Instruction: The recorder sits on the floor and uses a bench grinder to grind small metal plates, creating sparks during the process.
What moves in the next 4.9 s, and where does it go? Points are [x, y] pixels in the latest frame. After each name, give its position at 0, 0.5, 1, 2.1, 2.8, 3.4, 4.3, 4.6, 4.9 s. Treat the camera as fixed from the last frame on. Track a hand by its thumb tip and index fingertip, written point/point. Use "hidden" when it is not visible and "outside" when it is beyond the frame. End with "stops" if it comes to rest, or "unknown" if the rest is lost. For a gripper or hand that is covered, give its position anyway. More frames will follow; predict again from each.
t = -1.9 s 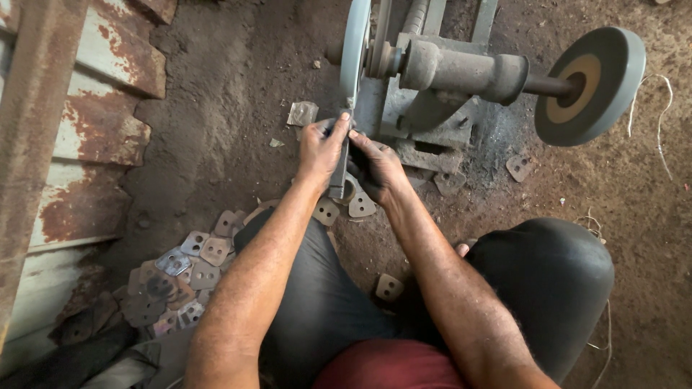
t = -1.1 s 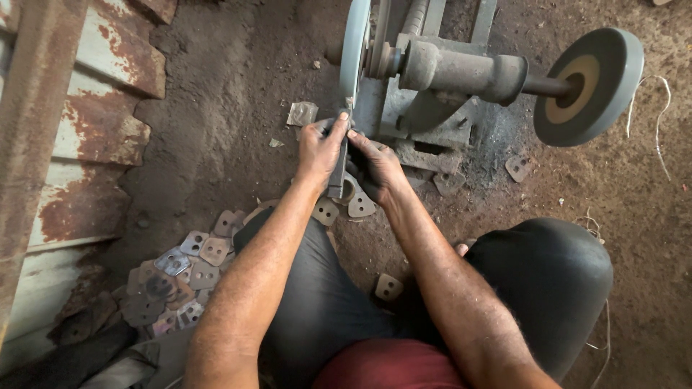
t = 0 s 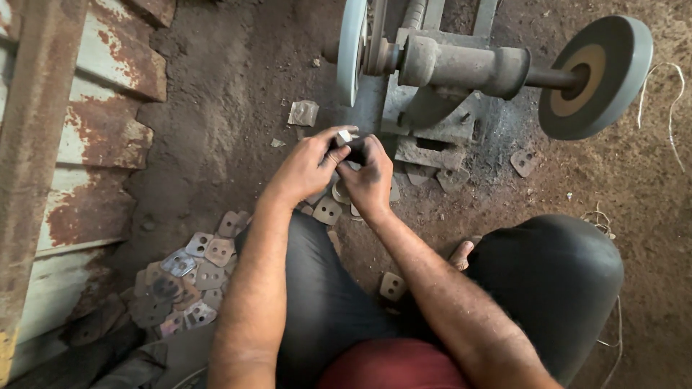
dark metal tool bar with shiny tip: [342, 147] [340, 142] hidden [363, 168] [379, 130] [366, 130] [366, 138] [364, 133] [365, 130]
left hand: [350, 146]/[352, 127] [353, 140]/[345, 133] [360, 147]/[339, 156] [361, 157]/[341, 164] [374, 144]/[378, 122] [360, 135]/[377, 106] [358, 145]/[376, 117] [360, 142]/[370, 119] [368, 143]/[368, 117]
right hand: [339, 156]/[350, 148] [338, 155]/[348, 150] [362, 182]/[361, 180] [362, 173]/[373, 170] [402, 136]/[405, 123] [390, 140]/[393, 125] [395, 129]/[395, 130] [404, 122]/[397, 126] [412, 107]/[396, 114]

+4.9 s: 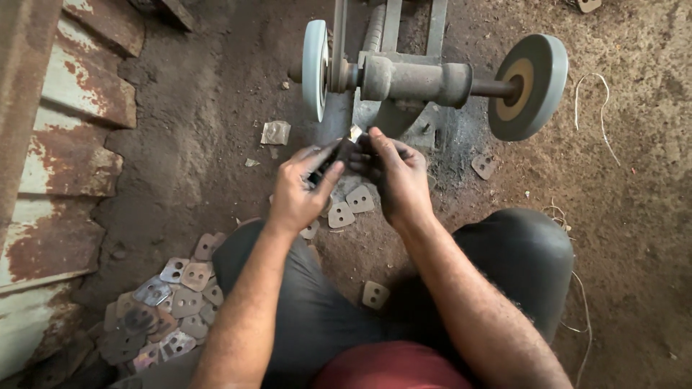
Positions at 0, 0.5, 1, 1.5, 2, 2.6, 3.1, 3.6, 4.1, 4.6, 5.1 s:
dark metal tool bar with shiny tip: [338, 155] [336, 158] [335, 159] [323, 150] [326, 158] [327, 161] [325, 164] [324, 162] [329, 154] stops
left hand: [341, 165]/[340, 144] [344, 168]/[334, 138] [345, 168]/[334, 140] [329, 151]/[325, 159] [327, 151]/[323, 151] [328, 158]/[325, 147] [327, 153]/[320, 148] [322, 154]/[318, 156] [327, 157]/[327, 157] stops
right hand: [377, 134]/[365, 140] [364, 146]/[355, 142] [360, 146]/[350, 140] [332, 168]/[328, 164] [330, 173]/[322, 177] [329, 177]/[327, 161] [326, 179]/[324, 168] [325, 176]/[322, 173] [342, 164]/[346, 152] [335, 169]/[342, 144] [337, 168]/[343, 143]

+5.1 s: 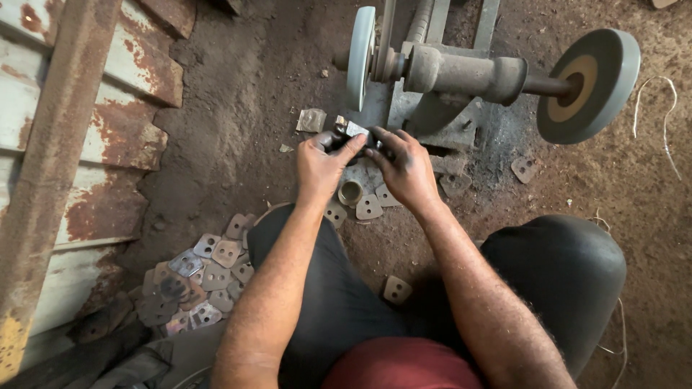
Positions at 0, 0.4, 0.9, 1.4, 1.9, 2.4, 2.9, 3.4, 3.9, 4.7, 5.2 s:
dark metal tool bar with shiny tip: [361, 134] [359, 135] [362, 147] [363, 147] [376, 129] [577, 155] [523, 172] [521, 166] stops
left hand: [361, 139]/[358, 139] [354, 135]/[352, 141] [359, 145]/[360, 134] [361, 145]/[361, 135] [374, 129]/[374, 130] [587, 157]/[577, 157] [532, 175]/[519, 178] [526, 168]/[514, 173] [525, 167]/[514, 174] [526, 166]/[515, 174] [528, 165]/[520, 173]
right hand: [368, 153]/[376, 127] [359, 159]/[369, 136] [360, 163]/[370, 152] [361, 161]/[371, 153] [383, 152]/[392, 148] [571, 171]/[554, 169] [518, 188]/[505, 187] [513, 183]/[501, 185] [511, 182]/[501, 185] [513, 181]/[503, 185] [517, 180]/[505, 184]

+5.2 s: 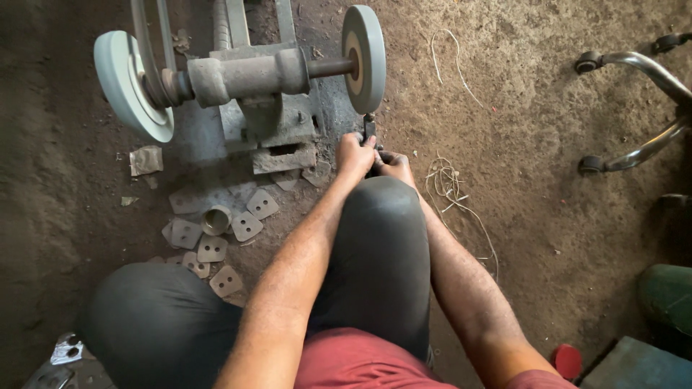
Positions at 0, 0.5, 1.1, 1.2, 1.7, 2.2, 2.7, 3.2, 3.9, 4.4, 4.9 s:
dark metal tool bar with shiny tip: [371, 135] [370, 137] [370, 136] [368, 136] [370, 136] [369, 135] [371, 136] [368, 146] [376, 152] [374, 142] [372, 137]
left hand: [375, 136]/[372, 144] [373, 138]/[368, 147] [374, 136]/[371, 146] [373, 137]/[370, 148] [374, 137]/[367, 148] [373, 136]/[367, 146] [375, 137]/[369, 148] [377, 149]/[372, 154] [381, 158]/[383, 134] [383, 146]/[376, 139] [377, 140]/[373, 149]
right hand: [372, 152]/[366, 159] [371, 153]/[365, 161] [371, 152]/[365, 160] [370, 153]/[365, 160] [370, 152]/[365, 160] [370, 152]/[365, 160] [373, 152]/[366, 159] [370, 165]/[366, 165] [373, 161]/[381, 150] [371, 161]/[369, 155] [373, 155]/[367, 156]

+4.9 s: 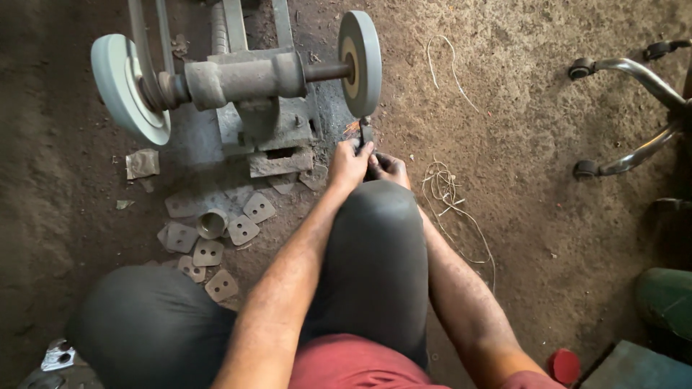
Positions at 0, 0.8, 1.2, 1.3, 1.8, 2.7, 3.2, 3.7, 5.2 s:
dark metal tool bar with shiny tip: [368, 140] [345, 159] [225, 164] [202, 171] [152, 196] [188, 148] [184, 147] [182, 151] [184, 145]
left hand: [373, 144]/[368, 153] [342, 148]/[339, 158] [230, 164]/[240, 166] [202, 172]/[213, 164] [153, 192]/[174, 191] [185, 145]/[204, 147] [192, 149]/[204, 149] [183, 153]/[196, 153] [194, 147]/[204, 148]
right hand: [369, 158]/[362, 159] [343, 169]/[341, 164] [245, 199]/[250, 185] [219, 209]/[227, 187] [157, 237]/[174, 230] [190, 153]/[201, 147] [190, 147]/[199, 146] [188, 156]/[195, 148] [192, 144]/[195, 141]

